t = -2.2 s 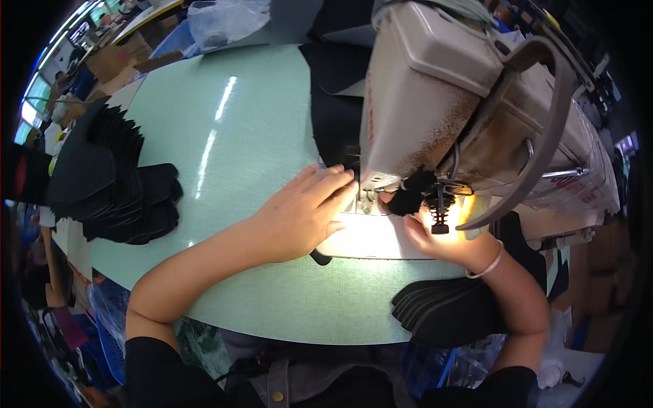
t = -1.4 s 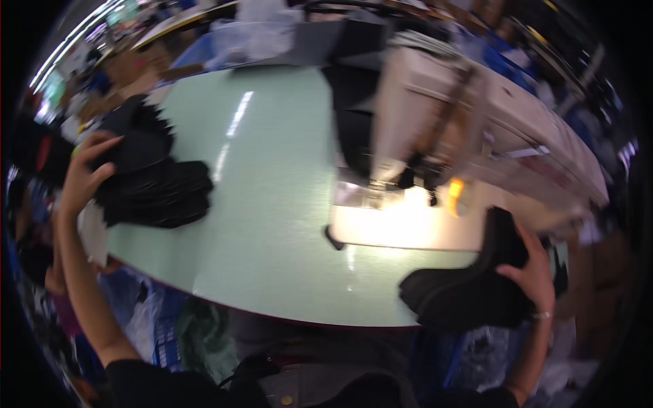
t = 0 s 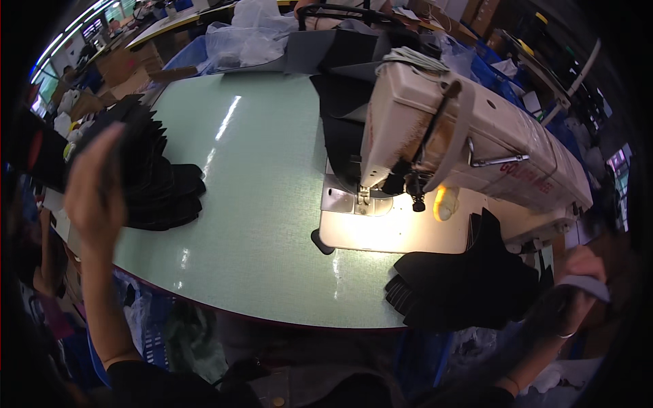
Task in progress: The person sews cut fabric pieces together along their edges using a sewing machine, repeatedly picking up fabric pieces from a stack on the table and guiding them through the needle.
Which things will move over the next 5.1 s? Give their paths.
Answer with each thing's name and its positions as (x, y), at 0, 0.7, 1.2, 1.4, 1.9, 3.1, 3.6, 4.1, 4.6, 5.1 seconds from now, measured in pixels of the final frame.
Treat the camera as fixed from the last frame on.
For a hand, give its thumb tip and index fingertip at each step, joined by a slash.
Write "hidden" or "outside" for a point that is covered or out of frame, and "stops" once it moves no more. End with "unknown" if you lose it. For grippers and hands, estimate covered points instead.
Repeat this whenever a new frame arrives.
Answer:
black cut fabric piece: (108, 153) (294, 235) (303, 261) (303, 256) (304, 256) (306, 250) (309, 241) (312, 227) (306, 215) (309, 197)
black cut fabric piece: (541, 326) (424, 285) (413, 281) (412, 280) (409, 276) (411, 274) (407, 275) (403, 264) (392, 255) (390, 241)
left hand: (108, 159)/(113, 128) (322, 312)/(362, 273) (344, 276)/(348, 220) (347, 279)/(347, 221) (346, 274)/(347, 219) (346, 259)/(357, 209) (336, 272)/(354, 232) (340, 255)/(359, 221) (312, 222)/(350, 230) (332, 245)/(352, 219)
right hand: (577, 289)/(573, 270) (402, 242)/(407, 225) (388, 238)/(373, 210) (389, 243)/(372, 216) (388, 235)/(366, 209) (389, 231)/(377, 206) (396, 246)/(387, 227) (393, 239)/(379, 212) (392, 239)/(370, 212) (388, 230)/(393, 228)

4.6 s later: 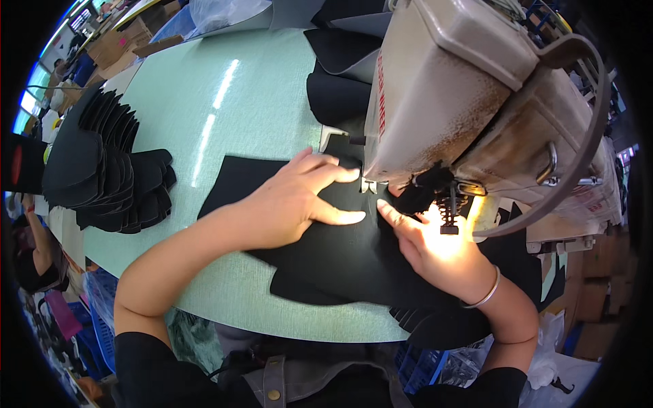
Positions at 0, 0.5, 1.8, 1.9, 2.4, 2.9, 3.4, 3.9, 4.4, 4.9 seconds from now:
black cut fabric piece: (296, 209) (298, 187) (322, 156) (326, 144) (326, 145) (328, 138) (330, 126) (331, 106) (329, 99) (329, 92)
black cut fabric piece: (403, 255) (405, 235) (389, 219) (391, 225) (387, 227) (386, 217) (384, 211) (381, 197) (378, 183) hidden
left hand: (307, 212)/(353, 224) (330, 242)/(355, 210) (321, 235)/(354, 214) (321, 228)/(351, 211) (321, 242)/(349, 209) (318, 248)/(349, 238) (320, 227)/(343, 219) (324, 209)/(345, 204) (328, 215)/(351, 196) (327, 224)/(347, 196)
right hand: (404, 235)/(379, 203) (400, 226)/(406, 223) (398, 230)/(397, 206) (410, 220)/(409, 213) (403, 236)/(389, 208) (397, 232)/(368, 210) (407, 227)/(373, 210) (414, 222)/(393, 207) (418, 224)/(416, 222) (421, 225)/(412, 213)

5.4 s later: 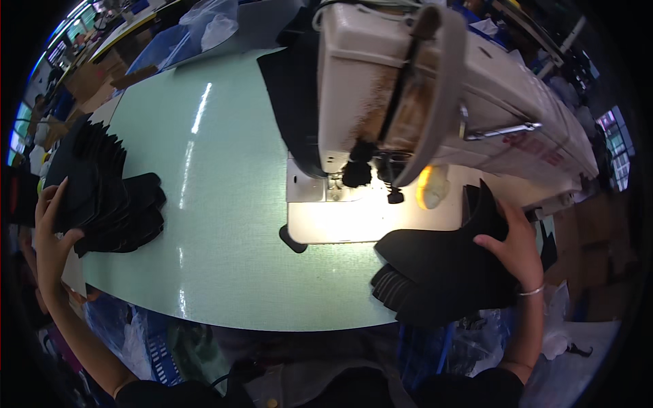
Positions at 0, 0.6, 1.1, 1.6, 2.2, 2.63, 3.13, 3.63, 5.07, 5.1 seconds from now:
black cut fabric piece: (73, 178) (62, 168) (247, 235) (254, 240) (279, 265) (277, 263) (277, 249) (275, 241) (276, 179) (276, 177)
black cut fabric piece: (459, 260) (467, 251) (414, 246) (397, 250) (405, 276) (403, 274) (406, 266) (395, 259) (368, 229) (369, 230)
left hand: (81, 230)/(61, 181) (63, 197)/(61, 178) (311, 289)/(328, 263) (331, 301)/(327, 275) (329, 290)/(325, 224) (333, 284)/(331, 221) (332, 269)/(330, 210) (328, 265)/(326, 218) (301, 229)/(328, 213) (298, 224)/(327, 212)
right hand: (478, 241)/(502, 199) (525, 243)/(542, 191) (402, 212)/(381, 195) (377, 225)/(353, 204) (378, 225)/(353, 200) (375, 225)/(351, 199) (383, 212)/(359, 191) (380, 225)/(362, 196) (370, 223)/(365, 203) (371, 223)/(367, 204)

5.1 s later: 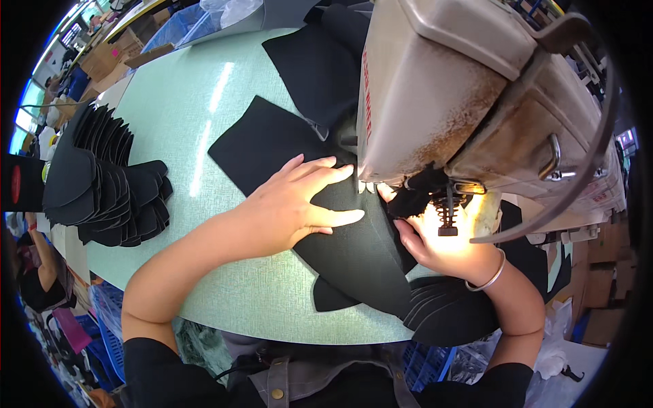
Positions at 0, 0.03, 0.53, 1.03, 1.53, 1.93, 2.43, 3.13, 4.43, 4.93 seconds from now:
black cut fabric piece: (301, 178) (301, 176) (309, 162) (311, 146) (322, 143) (320, 138) (328, 118) (327, 99) (306, 89) (306, 89)
black cut fabric piece: (398, 240) (398, 240) (389, 225) (389, 219) (389, 235) (386, 230) (384, 222) (377, 199) hidden (347, 60)
black cut fabric piece: hidden hidden hidden hidden hidden hidden hidden (474, 304) (494, 287) (491, 278)
left hand: (324, 232)/(355, 217) (321, 226)/(354, 216) (320, 238)/(347, 215) (325, 225)/(353, 208) (324, 239)/(354, 209) (335, 266)/(347, 250) (326, 234)/(350, 229) (325, 214)/(343, 207) (84, 215)/(69, 167) (87, 213)/(79, 169)
right hand: (400, 232)/(398, 210) (401, 232)/(399, 211) (404, 233)/(402, 215) (412, 224)/(421, 219) (408, 222)/(386, 203) (407, 250)/(377, 231) (402, 233)/(372, 217) (410, 221)/(401, 207) (506, 264)/(519, 235) (515, 275)/(541, 226)

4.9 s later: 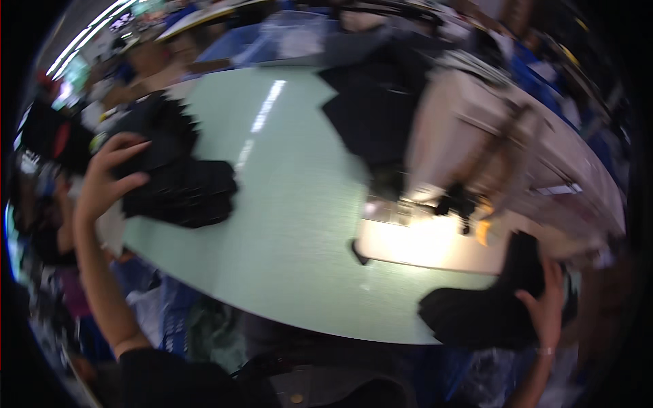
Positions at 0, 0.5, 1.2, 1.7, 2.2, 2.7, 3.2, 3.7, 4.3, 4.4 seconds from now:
black cut fabric piece: (148, 143) (122, 140) (330, 249) (342, 274) (343, 272) (345, 261) (348, 250) (349, 237) (349, 222) (350, 214)
black cut fabric piece: (500, 304) (509, 295) (445, 296) (442, 306) (442, 307) (445, 297) (445, 290) (439, 280) (433, 272) (431, 267)
left hand: (146, 187)/(144, 145) (122, 155)/(126, 135) (392, 329)/(395, 293) (379, 303)/(387, 244) (380, 299)/(397, 237) (389, 288)/(383, 238) (385, 281)/(401, 222) (367, 257)/(393, 246) (366, 251)/(391, 235) (364, 245)/(390, 237)
right hand: (521, 300)/(546, 256) (522, 303)/(548, 263) (437, 263)/(428, 223) (438, 261)/(417, 232) (433, 266)/(437, 272) (436, 255)/(444, 260) (443, 254)/(438, 245) (420, 255)/(416, 219) (422, 253)/(416, 224) (433, 247)/(433, 239)

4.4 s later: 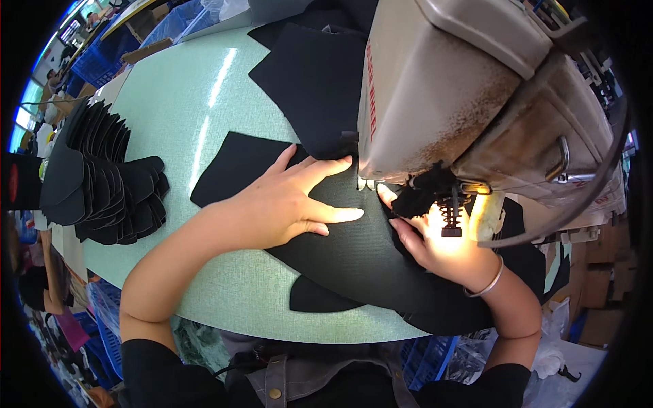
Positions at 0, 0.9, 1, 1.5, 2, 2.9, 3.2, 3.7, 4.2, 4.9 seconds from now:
black cut fabric piece: (296, 199) (293, 167) (298, 158) (300, 149) (307, 134) (304, 126) (304, 116) (304, 104) (304, 99) (305, 93)
black cut fabric piece: (406, 250) (394, 232) (391, 228) (385, 221) (395, 224) (384, 225) (381, 216) (382, 204) (378, 192) (383, 174)
left hand: (321, 232)/(352, 219) (333, 244)/(351, 207) (325, 243)/(349, 208) (334, 244)/(349, 205) (331, 230)/(358, 206) (325, 226)/(347, 208) (315, 236)/(343, 228) (322, 216)/(344, 207) (323, 203)/(344, 198) (335, 206)/(355, 182)
right hand: (406, 226)/(406, 217) (390, 228)/(385, 195) (392, 231)/(388, 193) (391, 220)/(384, 193) (405, 214)/(390, 189) (407, 228)/(381, 202) (404, 240)/(372, 221) (409, 217)/(401, 202) (408, 223)/(395, 198) (409, 207)/(386, 180)

